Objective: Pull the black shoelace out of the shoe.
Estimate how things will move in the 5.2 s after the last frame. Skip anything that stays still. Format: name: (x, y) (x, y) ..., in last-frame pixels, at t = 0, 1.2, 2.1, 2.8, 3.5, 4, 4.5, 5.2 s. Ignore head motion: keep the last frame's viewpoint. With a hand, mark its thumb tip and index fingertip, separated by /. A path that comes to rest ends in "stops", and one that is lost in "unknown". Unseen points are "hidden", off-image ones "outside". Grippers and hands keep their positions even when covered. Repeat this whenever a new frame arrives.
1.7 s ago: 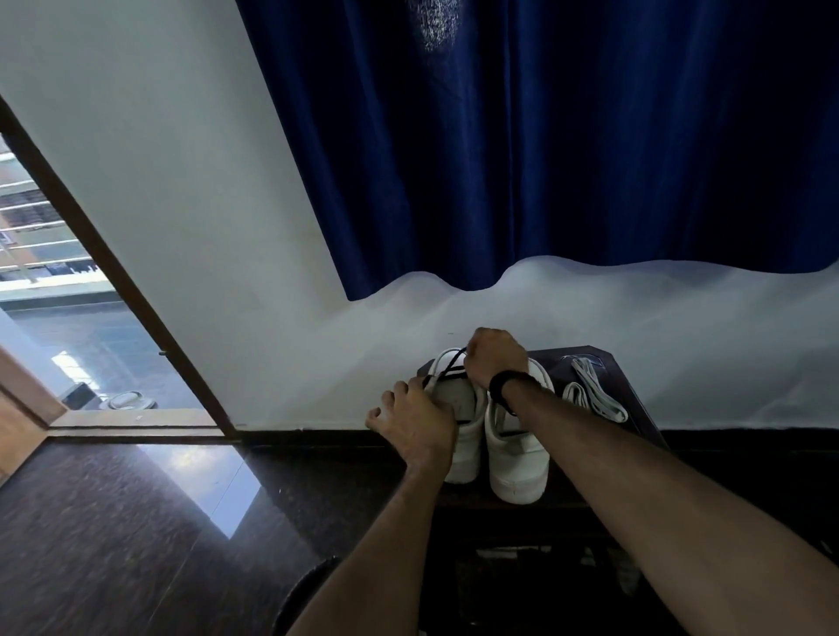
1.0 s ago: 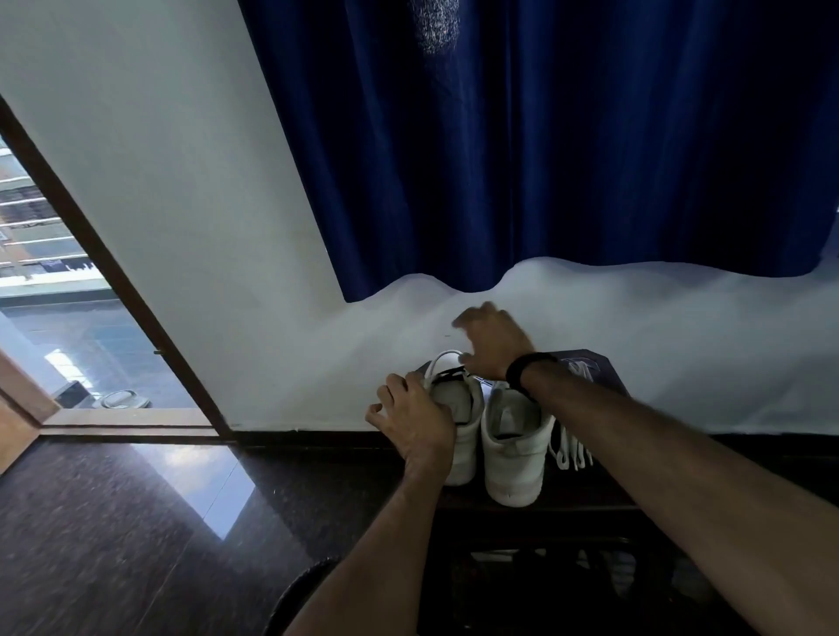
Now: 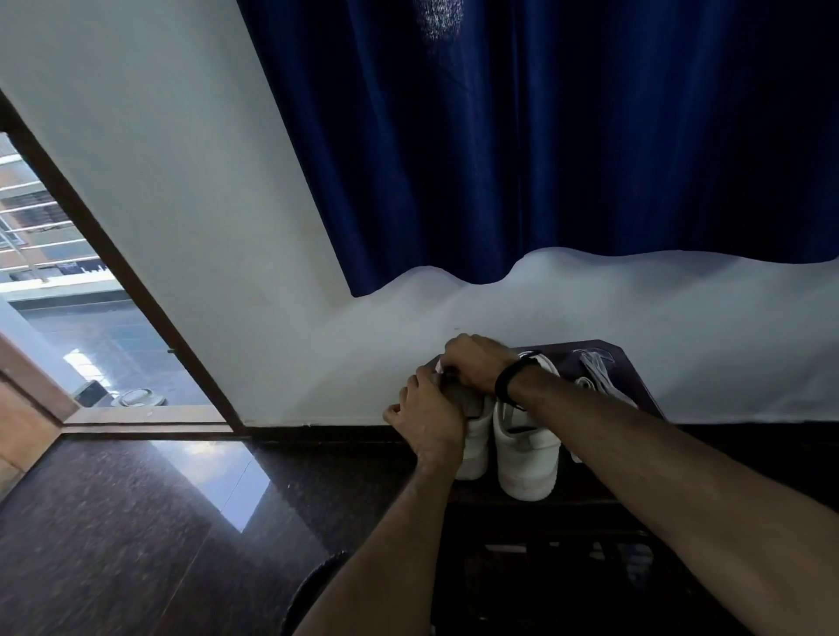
black shoelace: (448, 372) (477, 367) (476, 366) (482, 364) (487, 365) (414, 342) (454, 356) (451, 372)
left hand: (439, 396)/(433, 375) (470, 374)/(468, 358) (465, 356)/(462, 366) (477, 368)/(473, 371) (474, 368)/(469, 372) (384, 337)/(371, 333) (433, 344)/(442, 345) (436, 370)/(439, 370)
right hand: (454, 364)/(446, 367) (483, 376)/(483, 360) (486, 379)/(496, 360) (483, 377)/(493, 361) (482, 378)/(495, 360) (489, 382)/(490, 359) (489, 382)/(492, 360) (462, 354)/(461, 352)

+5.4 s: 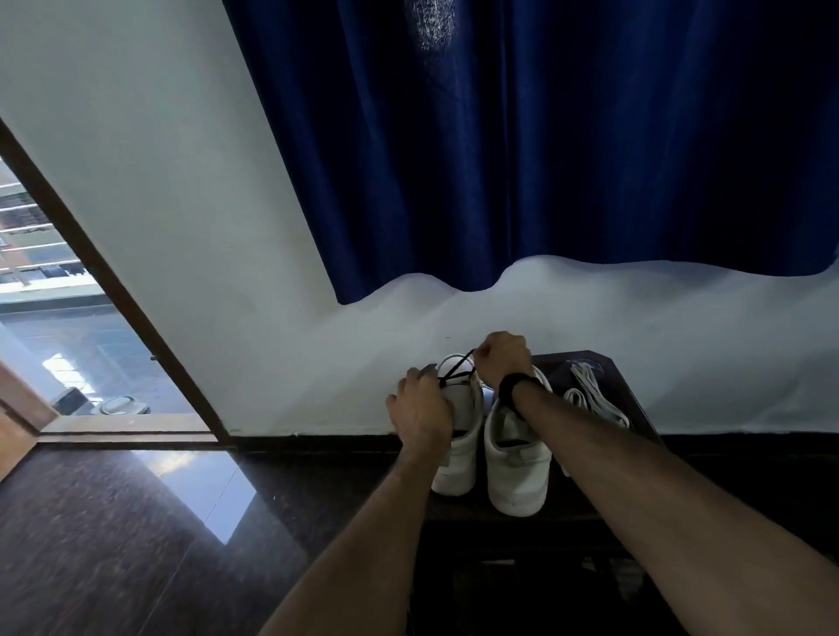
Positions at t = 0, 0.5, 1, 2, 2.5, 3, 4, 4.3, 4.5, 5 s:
black shoelace: (460, 365) (457, 353) (440, 379) (476, 346) (466, 357) (465, 368) (467, 373) (440, 349) (463, 354) (471, 372)
left hand: (431, 396)/(435, 372) (428, 397)/(433, 376) (427, 391)/(430, 376) (433, 398)/(431, 371) (432, 400)/(429, 374) (461, 387)/(465, 373) (448, 352)/(450, 365) (395, 311)/(417, 329) (461, 367)/(436, 359) (452, 386)/(466, 351)
right hand: (486, 351)/(487, 354) (478, 335)/(478, 331) (448, 365)/(450, 368) (503, 313)/(507, 303) (497, 327)/(486, 326) (462, 367)/(479, 359) (478, 384)/(493, 365) (481, 388)/(495, 363) (480, 387)/(498, 357) (475, 384)/(502, 346)

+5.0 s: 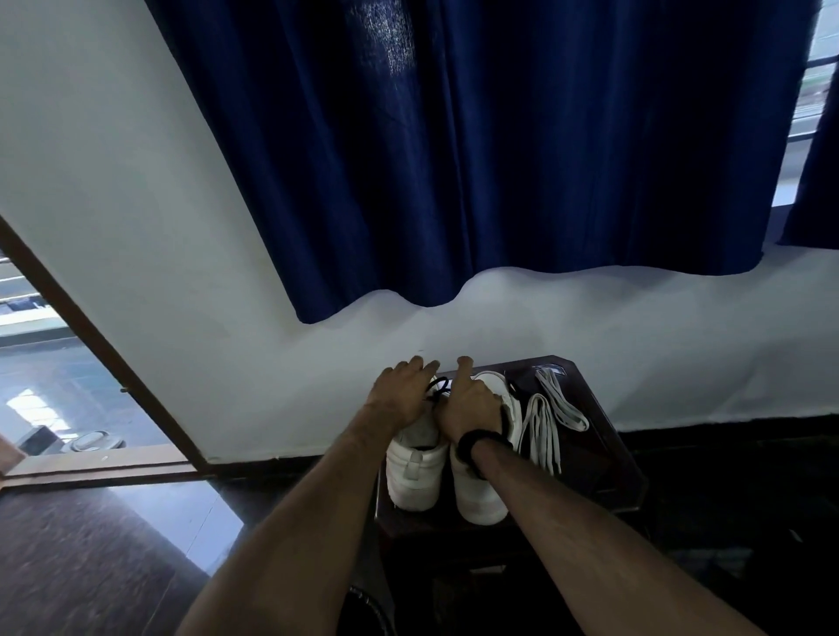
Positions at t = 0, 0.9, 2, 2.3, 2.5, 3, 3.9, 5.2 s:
black shoelace: (438, 384) (407, 369) (430, 375) (380, 354) (420, 394) (434, 381) stops
left hand: (420, 399)/(433, 364) (382, 339)/(388, 338) (412, 348)/(410, 356) (359, 320)/(368, 322) (427, 391)/(402, 377) (414, 359)/(414, 375) (417, 382)/(414, 377) (421, 381)/(427, 380)
right hand: (440, 396)/(464, 357) (449, 399)/(465, 361) (453, 400)/(470, 361) (453, 400)/(468, 364) (446, 400)/(465, 368) (450, 393)/(453, 386) (429, 378)/(442, 363) (435, 378)/(439, 374)

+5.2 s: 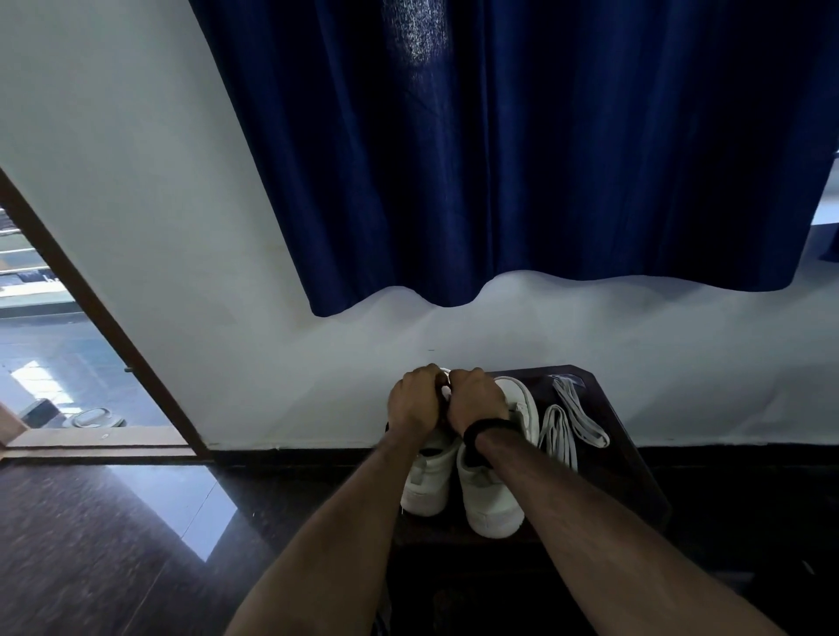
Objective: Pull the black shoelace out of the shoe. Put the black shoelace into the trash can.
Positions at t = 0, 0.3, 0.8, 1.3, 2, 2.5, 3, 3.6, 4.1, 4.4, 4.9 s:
black shoelace: (443, 382) (387, 362) (418, 396) (415, 391) (443, 379) (439, 341) (449, 349) (453, 332) (449, 280) (368, 293) (212, 546)
left hand: (436, 384)/(441, 383) (381, 368)/(383, 364) (394, 385)/(380, 366) (397, 396)/(394, 373) (413, 386)/(427, 379) (425, 397)/(419, 371) (412, 372)/(426, 360) (425, 393)/(420, 366) (445, 386)/(422, 346) (419, 384)/(425, 351) (185, 493)/(239, 489)
right hand: (451, 381)/(455, 377) (453, 396)/(456, 375) (427, 382)/(436, 372) (418, 386)/(422, 383) (448, 380)/(440, 357) (452, 319)/(429, 320) (449, 329)/(444, 312) (450, 300)/(445, 316) (434, 219)/(424, 237) (332, 223)/(333, 258) (222, 530)/(207, 532)

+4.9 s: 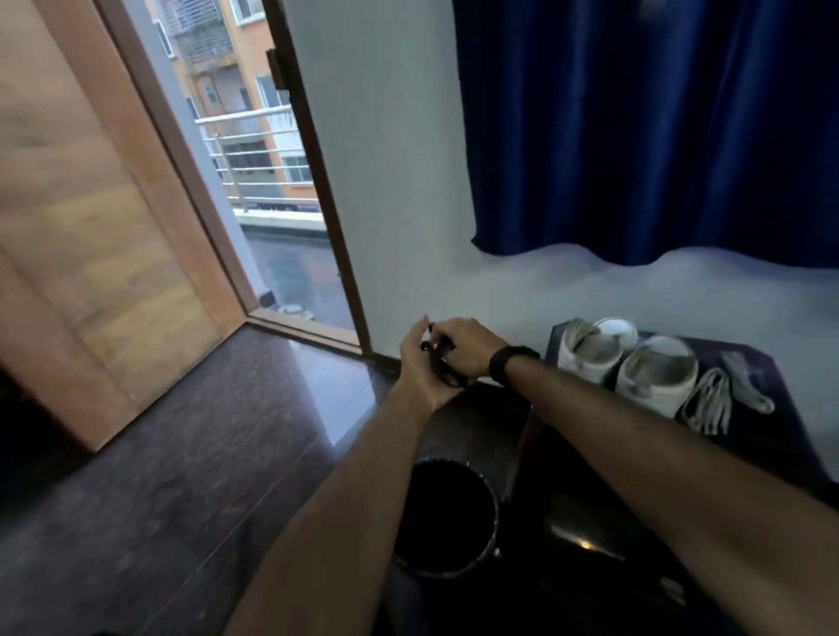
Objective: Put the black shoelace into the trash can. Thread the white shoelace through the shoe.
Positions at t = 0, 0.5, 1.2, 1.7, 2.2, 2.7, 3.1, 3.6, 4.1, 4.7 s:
black shoelace: (440, 358) (428, 460) hidden hidden hidden hidden hidden hidden hidden hidden
white sneaker: (594, 353) (594, 353) (594, 353) (607, 356) (613, 354) (621, 342) stops
white shoelace: (708, 401) (708, 401) (708, 401) (708, 401) (708, 401) (716, 389) (706, 393) (748, 384) (765, 381) (737, 403)
left hand: (435, 319)/(463, 329) (441, 459)/(435, 469) (458, 425)/(456, 436) (603, 385)/(604, 347) (614, 369)/(605, 362) (675, 393)/(688, 365) (683, 356)/(695, 352) (752, 362)/(763, 365) (737, 359)/(769, 321) (732, 286)/(733, 293)
right hand: (446, 352)/(436, 351) (449, 476)/(438, 467) (475, 443)/(464, 432) (628, 376)/(644, 354) (642, 391)/(649, 375) (695, 421)/(705, 401) (700, 412)/(689, 414) (797, 358)/(798, 340) (819, 311)/(824, 301) (772, 323)/(772, 315)

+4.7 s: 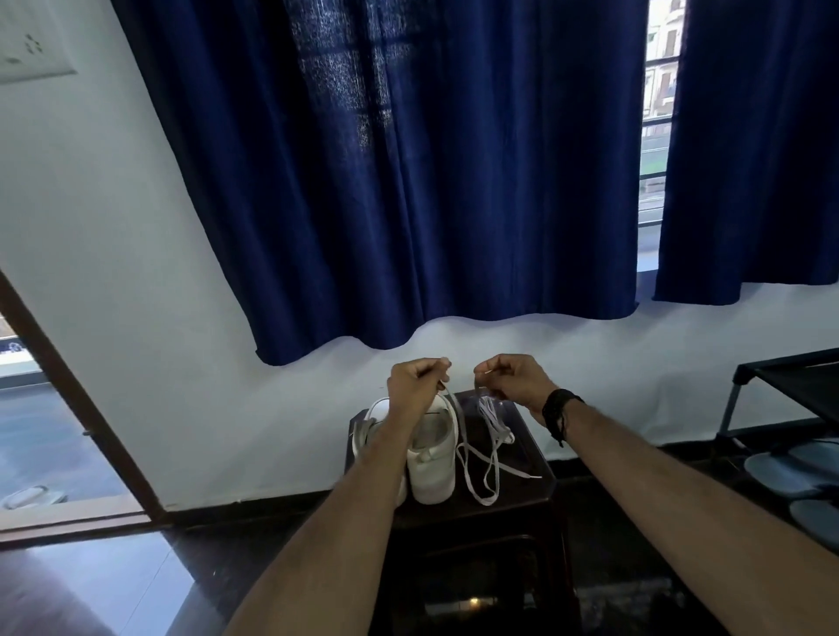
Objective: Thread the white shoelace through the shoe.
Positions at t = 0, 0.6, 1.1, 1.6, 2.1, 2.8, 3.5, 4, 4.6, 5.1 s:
white shoelace: (482, 452) (481, 470) (481, 477) (489, 469) (492, 464) (493, 463) (491, 463) (488, 466) (482, 480) (483, 481)
left hand: (447, 362)/(450, 367) (431, 372)/(434, 380) (412, 417)/(410, 418) (423, 437)/(427, 425) (428, 439)/(428, 420) (423, 433)/(431, 412) (412, 431)/(414, 417) stops
right hand: (479, 383)/(477, 377) (431, 381)/(428, 383) (441, 395)/(433, 399) (440, 388)/(436, 392) (435, 388)/(431, 388) (429, 377)/(426, 384) (423, 389)/(405, 389) (421, 397)/(403, 382) (425, 403)/(431, 413) (422, 401)/(428, 408)

